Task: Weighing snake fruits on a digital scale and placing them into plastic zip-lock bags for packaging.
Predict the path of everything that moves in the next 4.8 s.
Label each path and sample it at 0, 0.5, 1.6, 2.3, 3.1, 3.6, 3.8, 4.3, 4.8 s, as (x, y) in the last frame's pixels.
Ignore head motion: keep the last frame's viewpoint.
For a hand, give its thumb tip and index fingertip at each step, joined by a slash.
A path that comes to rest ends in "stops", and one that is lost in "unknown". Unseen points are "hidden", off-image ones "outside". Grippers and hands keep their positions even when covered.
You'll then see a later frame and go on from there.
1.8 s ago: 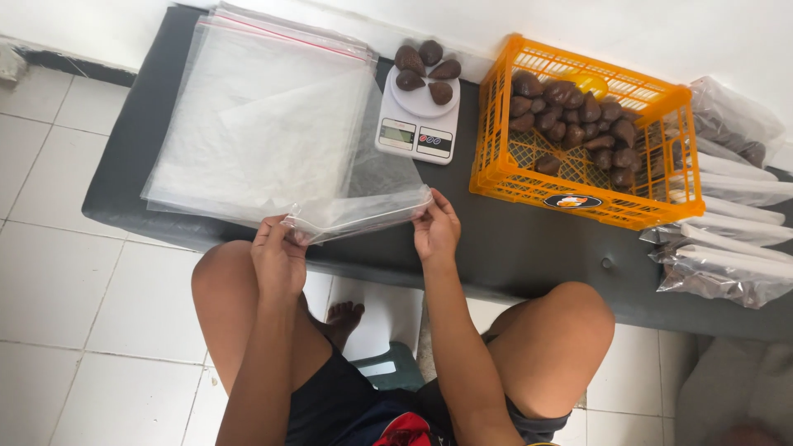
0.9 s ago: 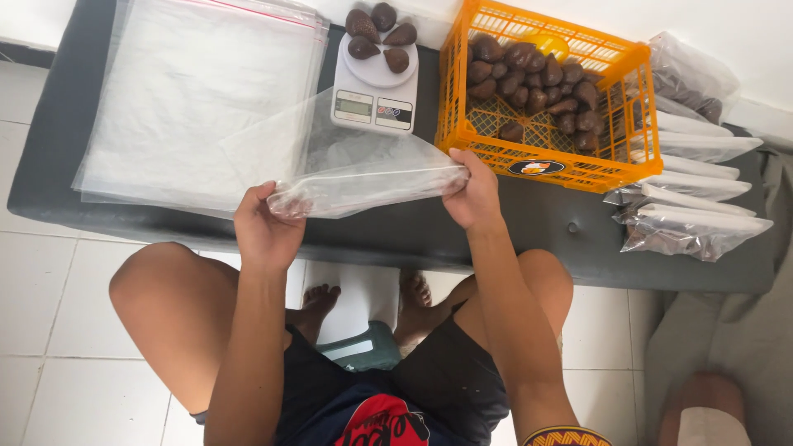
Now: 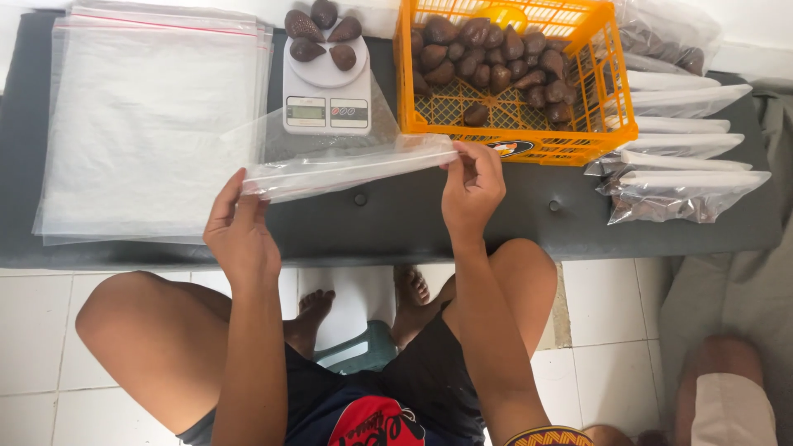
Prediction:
clear plastic zip-lock bag: (349, 165) (359, 176) (338, 174) (356, 193) (348, 172) (362, 181) (357, 185) (337, 174) (352, 165)
left hand: (256, 196)/(246, 174) (270, 197)/(266, 196) (243, 193)/(230, 203) (261, 200)/(262, 203) (255, 199)/(243, 182) (275, 204)/(273, 206) (262, 205)/(257, 214) (232, 202)/(206, 186) (245, 191)/(226, 171)
right hand: (459, 154)/(456, 144) (453, 154)/(452, 145) (444, 158)/(440, 153) (453, 156)/(452, 174) (450, 161)/(454, 142) (455, 160)/(453, 156) (456, 158)/(451, 178) (449, 168)/(455, 154) (463, 160)/(470, 140)

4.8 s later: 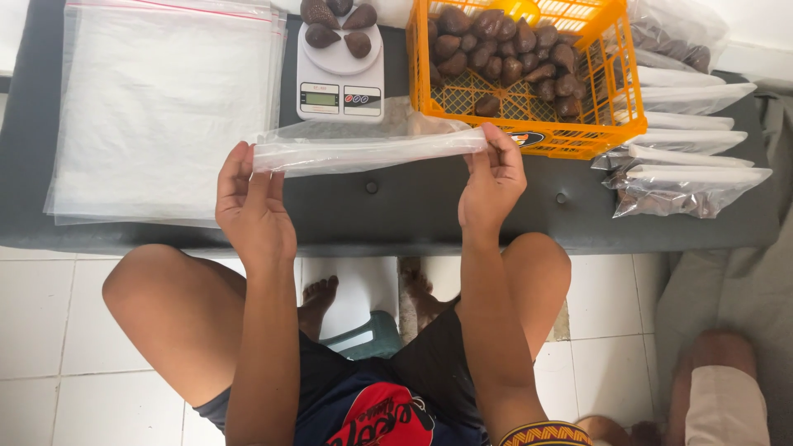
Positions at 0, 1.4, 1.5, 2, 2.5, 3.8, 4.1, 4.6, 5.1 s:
clear plastic zip-lock bag: (369, 149) (366, 149) (367, 147) (379, 162) (370, 158) (375, 175) (388, 168) (381, 163) (371, 158)
left hand: (263, 171)/(245, 151) (266, 173)/(244, 155) (264, 176)/(250, 157) (291, 173)/(284, 182) (283, 182)/(272, 175) (254, 188)/(261, 192) (308, 195)/(295, 182) (288, 181)/(283, 170) (283, 187)/(263, 158)
right hand: (477, 147)/(485, 127) (468, 148)/(473, 141) (474, 147)/(477, 133) (470, 143)/(468, 136) (463, 163)/(472, 149) (482, 151)/(482, 168) (479, 172)/(491, 151) (466, 160)/(477, 139) (475, 157)/(475, 141)

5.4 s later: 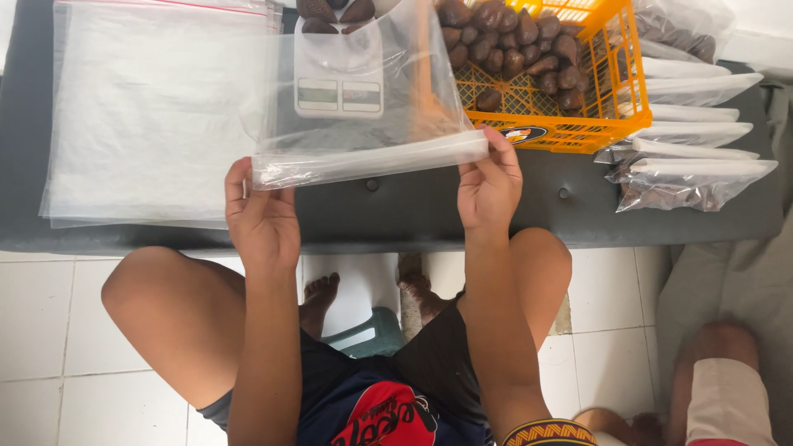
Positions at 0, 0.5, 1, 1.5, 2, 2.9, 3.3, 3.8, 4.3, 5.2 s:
clear plastic zip-lock bag: (367, 146) (375, 172) (363, 168) (353, 160) (337, 164) (319, 144) (332, 174) (330, 169) (348, 177) (348, 167)
left hand: (262, 177)/(247, 164) (285, 184)/(279, 198) (274, 176)/(267, 160) (260, 182)/(240, 165) (237, 187)/(221, 180) (226, 154)/(213, 136) (253, 186)/(251, 183) (253, 174)/(252, 165) (357, 192)/(343, 193) (339, 191)/(343, 176)
right hand: (478, 150)/(489, 129) (464, 154)/(461, 168) (460, 167)/(473, 132) (454, 150)/(456, 146) (449, 151)/(451, 151) (424, 154)/(433, 149) (413, 156)/(408, 147) (436, 157)/(420, 162) (414, 164)/(415, 160) (373, 197)/(367, 151)

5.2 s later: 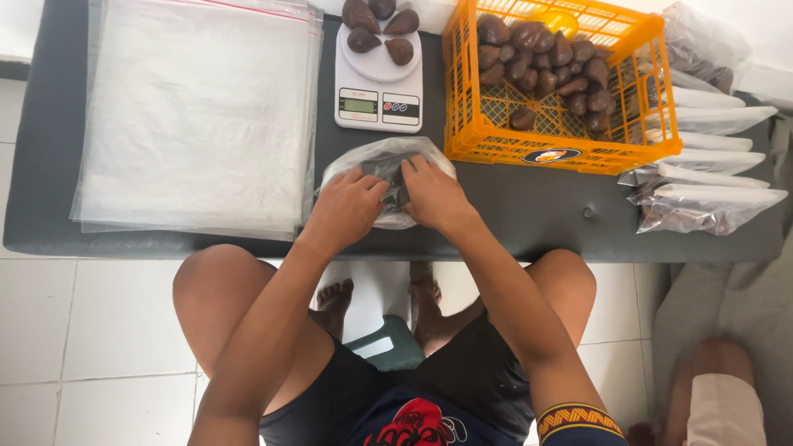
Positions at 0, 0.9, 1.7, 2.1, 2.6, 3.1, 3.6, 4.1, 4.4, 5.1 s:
clear plastic zip-lock bag: (387, 180) (390, 183) (395, 185) (395, 185) (385, 190) (375, 193) (392, 196) (389, 186) stops
brown snake fruit: (399, 51) (396, 59) (357, 200) (365, 199) (352, 197) stops
brown snake fruit: (362, 41) (362, 41) (362, 41) (362, 41) (362, 41) (358, 62) (374, 167) hidden hidden hidden
left hand: (377, 203)/(382, 189) (355, 162)/(359, 162) (336, 179)/(336, 162) (347, 182)/(341, 160) (335, 164)/(338, 153) (324, 151)/(329, 141) (363, 177)/(368, 146) (368, 188)/(378, 178) (371, 192)/(380, 177) (371, 197)/(371, 189)
right hand: (410, 210)/(406, 164) (404, 84)/(390, 63) (366, 205)/(352, 189) (363, 199)/(359, 187) (364, 84)/(365, 38) (368, 75)/(352, 51) (369, 177)/(371, 155) (443, 209)/(443, 201) (426, 210)/(423, 202) (385, 208)/(384, 181)

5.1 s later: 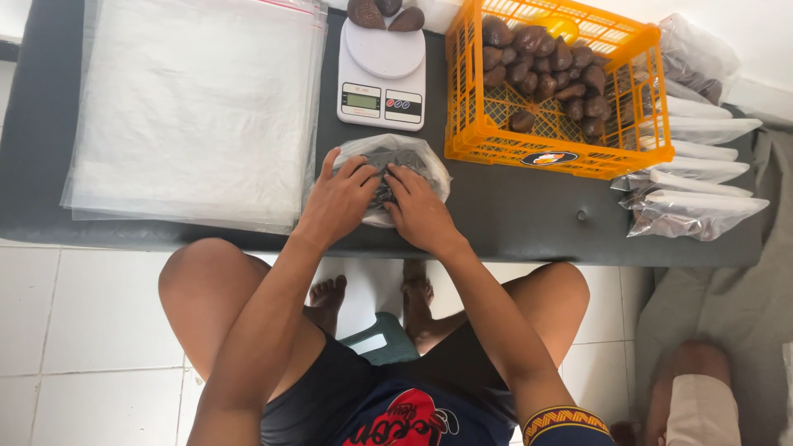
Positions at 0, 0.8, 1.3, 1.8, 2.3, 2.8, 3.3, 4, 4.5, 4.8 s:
brown snake fruit: (408, 20) (408, 20) (404, 44) (400, 138) (379, 169) stops
brown snake fruit: (365, 12) (365, 12) (365, 12) (365, 12) (365, 12) (365, 12) (365, 12) (363, 21) (383, 112) (415, 172)
left hand: (372, 192)/(373, 184) (351, 153)/(354, 152) (339, 144)/(344, 141) (357, 158)/(361, 158) (365, 183)/(368, 180) (364, 188)/(369, 182) (358, 164)/(369, 159) (330, 142)/(345, 135) (339, 152)/(355, 145) (349, 167)/(361, 161)
right hand: (387, 204)/(386, 176) (394, 73)/(404, 36) (418, 61)/(410, 48) (396, 144)/(398, 131) (393, 180)/(383, 167) (392, 181)/(384, 168) (389, 98)/(391, 74) (375, 55)/(346, 13) (382, 125)/(399, 98) (413, 186)/(425, 157)

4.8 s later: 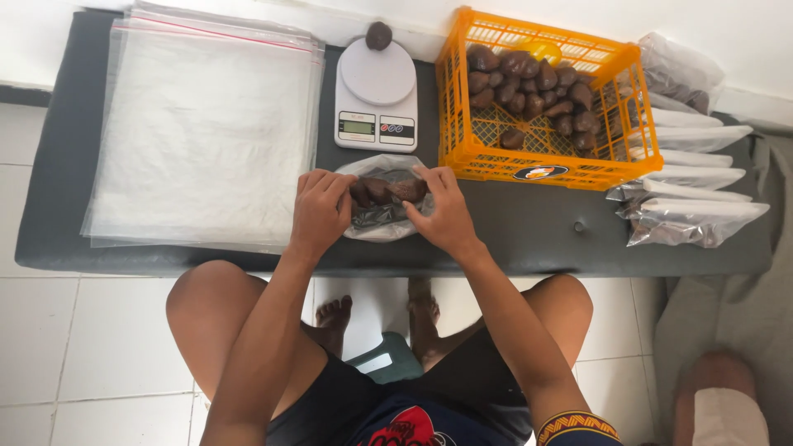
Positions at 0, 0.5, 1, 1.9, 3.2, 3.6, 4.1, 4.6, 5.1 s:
brown snake fruit: (351, 207) (351, 207) (351, 207) (351, 207) (351, 207) (351, 207) (354, 208) (370, 214) (354, 223)
brown snake fruit: (359, 192) (359, 192) (359, 192) (359, 192) (359, 192) (359, 192) (364, 193) (375, 197) hidden
round brown snake fruit: (378, 36) (378, 36) (378, 36) (385, 61) (386, 212) (386, 212) (388, 212) (399, 213) (400, 218)
left hand: (345, 188)/(356, 182) (348, 192)/(358, 187) (345, 181)/(354, 175) (333, 171)/(346, 165) (389, 228)/(389, 203) (334, 207)/(319, 191) (332, 208)/(329, 198) (340, 214)/(350, 200) (310, 215)/(308, 210)
right hand: (407, 203)/(417, 175) (402, 207)/(407, 193) (387, 122)/(392, 95) (385, 78)/(378, 64) (441, 219)/(443, 200) (444, 207)/(443, 200) (427, 203)/(434, 184) (461, 180)/(450, 184) (474, 192)/(465, 182)

